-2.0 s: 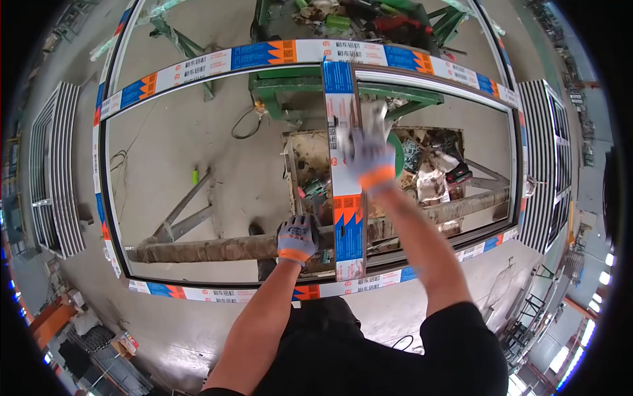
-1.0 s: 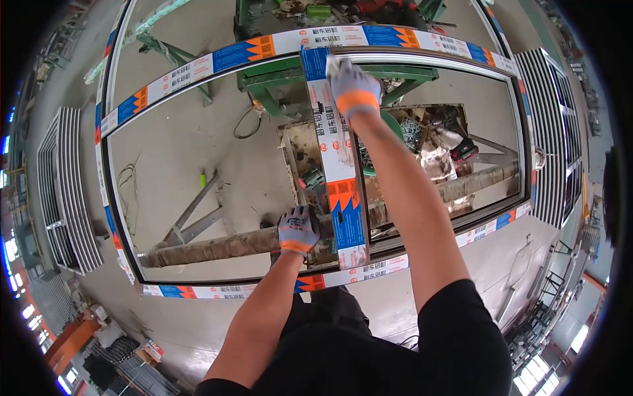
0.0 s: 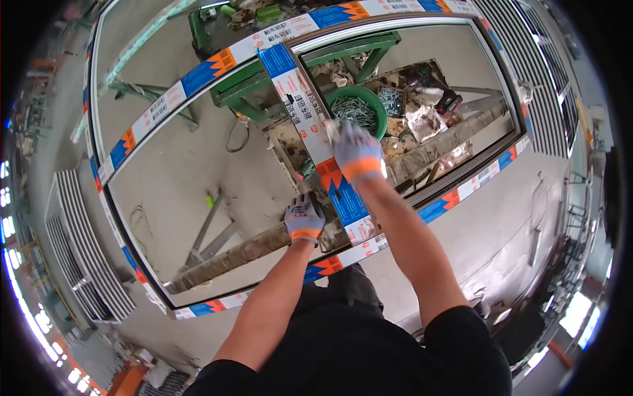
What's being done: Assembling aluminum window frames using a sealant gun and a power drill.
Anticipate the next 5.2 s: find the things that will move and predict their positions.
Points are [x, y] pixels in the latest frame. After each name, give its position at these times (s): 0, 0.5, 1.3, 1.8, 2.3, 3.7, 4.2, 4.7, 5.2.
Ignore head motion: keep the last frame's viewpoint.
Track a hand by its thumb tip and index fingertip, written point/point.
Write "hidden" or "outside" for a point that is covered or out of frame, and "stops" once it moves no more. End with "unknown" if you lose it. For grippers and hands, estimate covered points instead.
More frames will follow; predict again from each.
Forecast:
dirty white rag: [336, 132] [375, 182] [389, 182] [376, 196] [322, 84] [289, 33] [395, 188] [391, 204] [374, 169]
right hand: [332, 139]/[337, 130] [360, 223]/[367, 206] [353, 186]/[361, 177] [347, 228]/[355, 216] [312, 111]/[316, 95] [286, 43]/[291, 37] [366, 235]/[368, 226] [361, 253]/[364, 241] [369, 196]/[384, 175]

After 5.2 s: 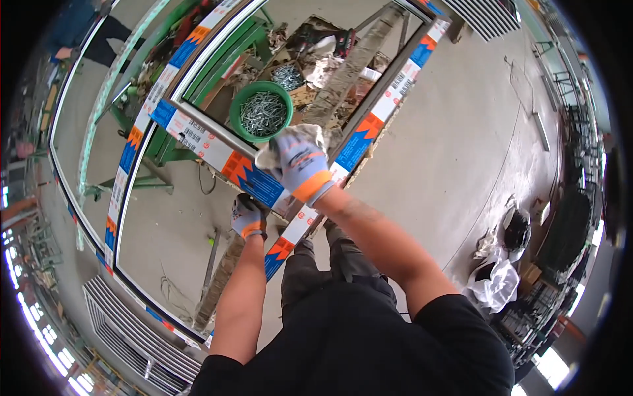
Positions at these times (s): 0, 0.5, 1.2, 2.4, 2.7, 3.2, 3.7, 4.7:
dirty white rag: [295, 141] [448, 242] [396, 251] [346, 172] [346, 172] [346, 172] hidden hidden
large taped aluminum window frame: [152, 103] [152, 103] [152, 103] [144, 111] [147, 106] [173, 50] outside outside
left hand: [248, 199]/[247, 197] [239, 192]/[235, 194] [377, 252]/[381, 237] [328, 186]/[302, 165] [321, 196]/[295, 172] [380, 164]/[345, 131] [486, 64]/[463, 39] [510, 5]/outside
right hand: [276, 169]/[277, 144] [429, 241]/[446, 230] [439, 261]/[436, 255] [459, 214]/[459, 215] [453, 200]/[453, 202] [441, 127]/[430, 128] [504, 26]/[493, 37] [544, 86]/[544, 91]

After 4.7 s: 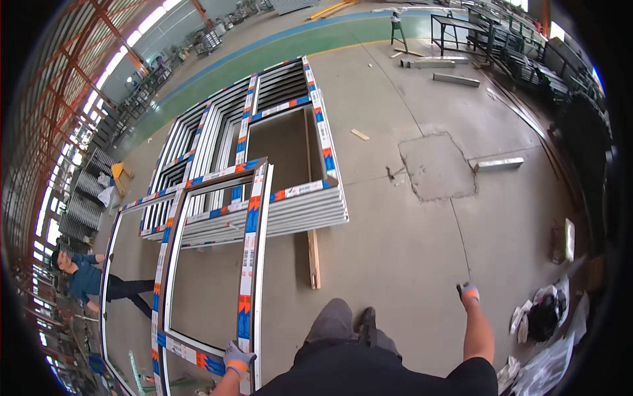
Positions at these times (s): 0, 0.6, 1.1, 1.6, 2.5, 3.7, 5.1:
large taped aluminum window frame: [157, 332] [186, 207] [220, 127] [240, 96] [251, 68] [226, 82] hidden
left hand: [255, 355]/[231, 343] [291, 199]/[268, 194] [307, 113]/[288, 112] [313, 85]/[299, 86] [313, 57]/[304, 59] [415, 95]/[412, 97] [449, 189]/[450, 185]
right hand: [458, 285]/[463, 289] [477, 198]/[481, 205] [450, 105]/[452, 107] [404, 77]/[408, 79] [367, 51]/[369, 49] [322, 106]/[323, 107] [346, 332]/[347, 329]

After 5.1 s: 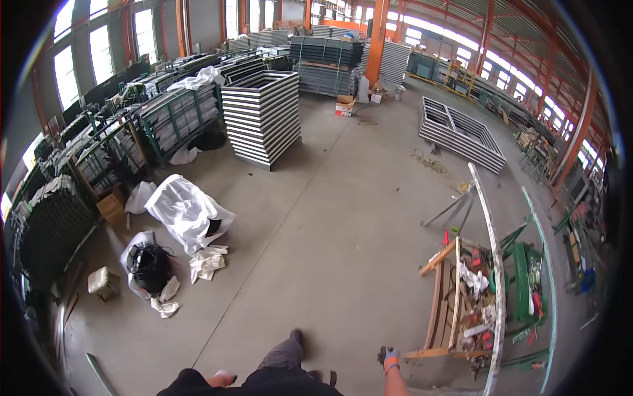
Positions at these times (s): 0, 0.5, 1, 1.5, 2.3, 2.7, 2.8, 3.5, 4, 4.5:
left hand: [234, 382]/[230, 382] [297, 235]/[292, 237] [305, 223]/[301, 226] [318, 175]/[318, 178] [333, 153]/[331, 155] [354, 126]/[353, 128] [371, 104]/[370, 106] [366, 118]/[365, 118] [409, 98]/[407, 99] [414, 112]/[416, 114]
right hand: [384, 347]/[383, 348] [378, 310]/[373, 313] [397, 239]/[396, 241] [393, 197]/[393, 201] [413, 149]/[411, 150] [406, 150]/[406, 152] [404, 148]/[404, 151] [417, 129]/[417, 130] [420, 125]/[419, 125] [416, 119]/[415, 120]

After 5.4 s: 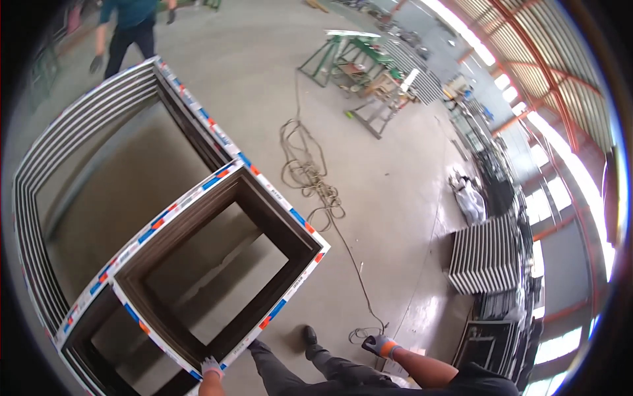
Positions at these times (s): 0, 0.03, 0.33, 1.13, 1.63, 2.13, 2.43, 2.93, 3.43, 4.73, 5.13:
large taped aluminum window frame: [111, 269] [110, 269] [107, 273] [137, 229] [148, 215] [164, 194] [171, 171] [186, 153] [193, 152] [214, 132] [258, 103]
left hand: [224, 373]/[211, 356] [223, 374]/[210, 356] [228, 371]/[209, 355] [211, 316]/[205, 308] [218, 288]/[212, 284] [232, 270]/[225, 268] [231, 265]/[226, 250] [169, 293]/[159, 282] [164, 299]/[158, 293] [202, 256]/[201, 247] [239, 241]/[243, 231]
right hand: [363, 346]/[367, 344] [362, 346]/[366, 345] [347, 343]/[350, 343] [309, 333]/[307, 336] [295, 313]/[292, 313] [208, 289]/[208, 284] [216, 264]/[216, 261] [237, 246]/[237, 246] [237, 241]/[237, 240] [202, 338]/[200, 335] [207, 337]/[204, 335]

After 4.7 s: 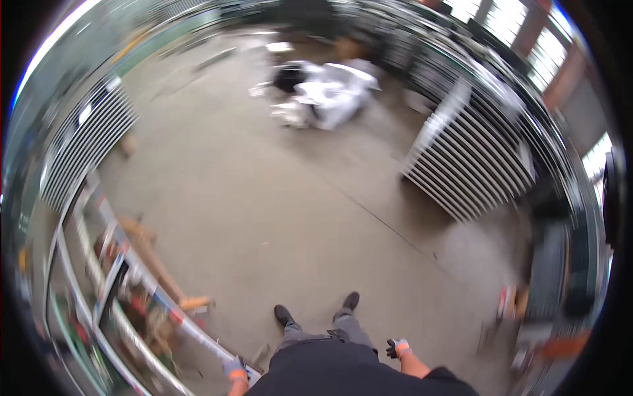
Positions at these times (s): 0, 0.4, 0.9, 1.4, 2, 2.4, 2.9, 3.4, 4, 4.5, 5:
large taped aluminum window frame: [94, 322] [72, 271] stops
small brown window sash frame: [494, 124] [494, 124] [494, 124] [494, 124] [489, 117] [486, 121] [420, 106] [310, 124] [157, 238] [120, 302] [92, 288]
left hand: [239, 355]/[228, 355] [210, 300]/[198, 295] [272, 244]/[258, 238] [411, 132]/[408, 132] [440, 105]/[430, 103] [438, 107]/[429, 108] [375, 127]/[364, 118] [269, 213]/[249, 207] [189, 351]/[173, 351] [158, 395]/[148, 392] [111, 367]/[105, 363]
right hand: [392, 341]/[389, 344] [388, 335]/[387, 340] [407, 257]/[406, 262] [466, 248]/[464, 249] [531, 199]/[535, 203] [533, 195]/[534, 196] [481, 114]/[480, 114] [394, 79]/[390, 78] [258, 135]/[257, 132] [206, 185]/[204, 184] [177, 211]/[176, 208]

